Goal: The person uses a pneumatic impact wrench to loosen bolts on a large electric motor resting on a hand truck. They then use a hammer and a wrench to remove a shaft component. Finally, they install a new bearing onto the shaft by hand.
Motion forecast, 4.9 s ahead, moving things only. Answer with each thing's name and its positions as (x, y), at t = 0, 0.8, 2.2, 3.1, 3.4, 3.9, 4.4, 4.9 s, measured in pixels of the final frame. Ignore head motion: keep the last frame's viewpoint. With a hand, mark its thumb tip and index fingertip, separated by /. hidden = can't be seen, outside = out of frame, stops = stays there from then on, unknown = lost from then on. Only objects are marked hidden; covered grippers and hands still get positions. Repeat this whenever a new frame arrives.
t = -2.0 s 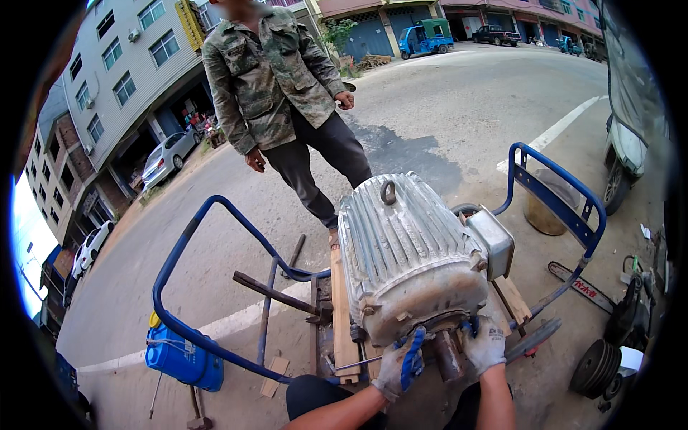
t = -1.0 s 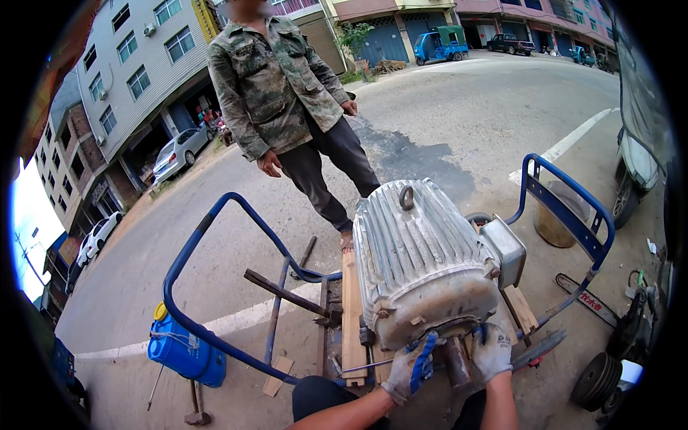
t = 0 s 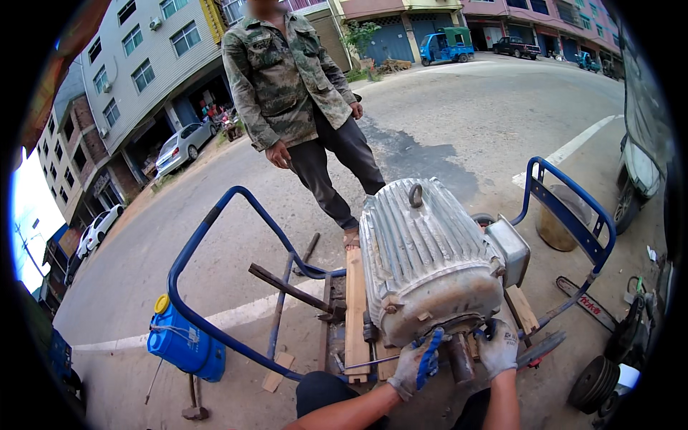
round metal bearing cap: (456, 325) (456, 325) (456, 325) (456, 325) (447, 327) (456, 335) (463, 386) (514, 339)
bunch of long bolts: hidden hidden (438, 351) (412, 367) (410, 363) (429, 370) (419, 392) (423, 393)
left hand: (429, 337)/(442, 332) (422, 337)/(434, 334) (439, 365)/(454, 370) (408, 364)/(419, 359) (401, 340)/(410, 349) (421, 345)/(423, 361) (426, 386)/(431, 383) (426, 396)/(429, 396)
right hand: (483, 331)/(487, 329) (476, 329)/(484, 322) (498, 361)/(503, 355) (448, 371)/(464, 352) (478, 315)/(470, 326) (477, 332)/(481, 315) (503, 379)/(493, 377) (531, 350)/(534, 339)

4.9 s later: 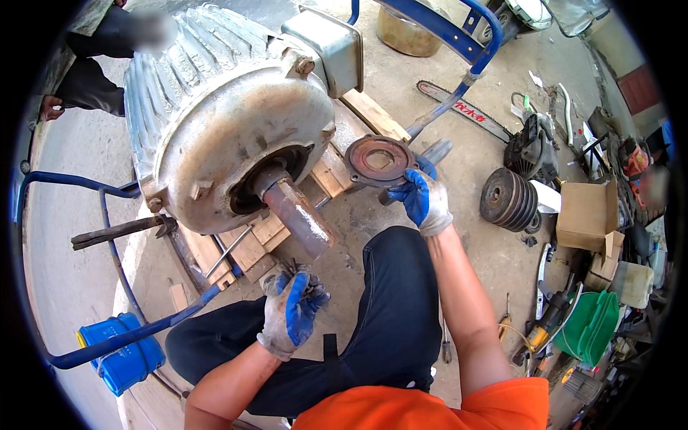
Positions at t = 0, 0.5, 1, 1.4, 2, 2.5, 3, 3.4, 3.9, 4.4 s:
round metal bearing cap: (380, 161) (366, 153) (358, 153) stops
bunch of long bolts: (292, 273) (249, 240) (252, 232) (250, 228) (239, 225) (232, 226) stops
long steel bolt: hidden hidden (269, 239) (257, 207) (252, 196) stops
left hand: (298, 276)/(302, 273) (261, 255)/(272, 237) (275, 259)/(273, 230) (281, 254)/(266, 216) (271, 250)/(253, 216) (274, 258)/(247, 222) stops
right hand: (410, 171)/(408, 156) (394, 169)/(399, 158) (285, 269)/(280, 232) (282, 244)/(284, 211) (264, 219)/(272, 191) (258, 214)/(263, 185) (253, 212)/(262, 185) stops

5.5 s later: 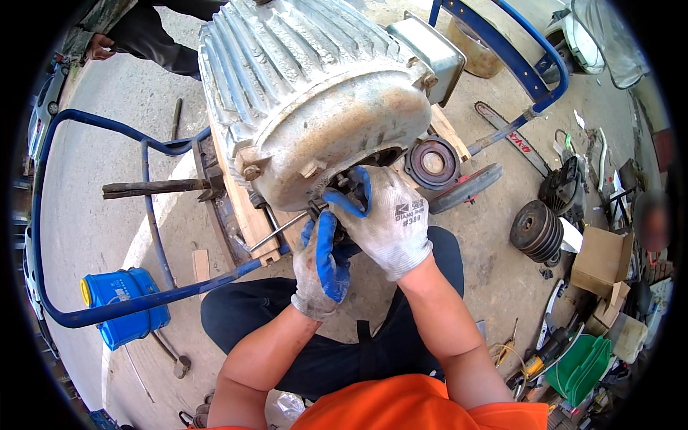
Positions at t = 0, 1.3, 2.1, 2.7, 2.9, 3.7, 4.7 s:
bunch of long bolts: (316, 210) (326, 213) (327, 214) (328, 214) (329, 213) (321, 218) (231, 178)
left hand: (344, 242)/(336, 208) (350, 238)/(345, 212) (341, 224)/(347, 213) (344, 225)/(348, 214) (353, 240)/(348, 216) (346, 251)/(339, 215) (209, 192)/(237, 165)
right hand: (339, 194)/(358, 179) (347, 196)/(362, 178) (351, 189)/(364, 176) (350, 193)/(363, 176) (349, 191)/(362, 174) (352, 204)/(367, 187) (357, 230)/(361, 222)

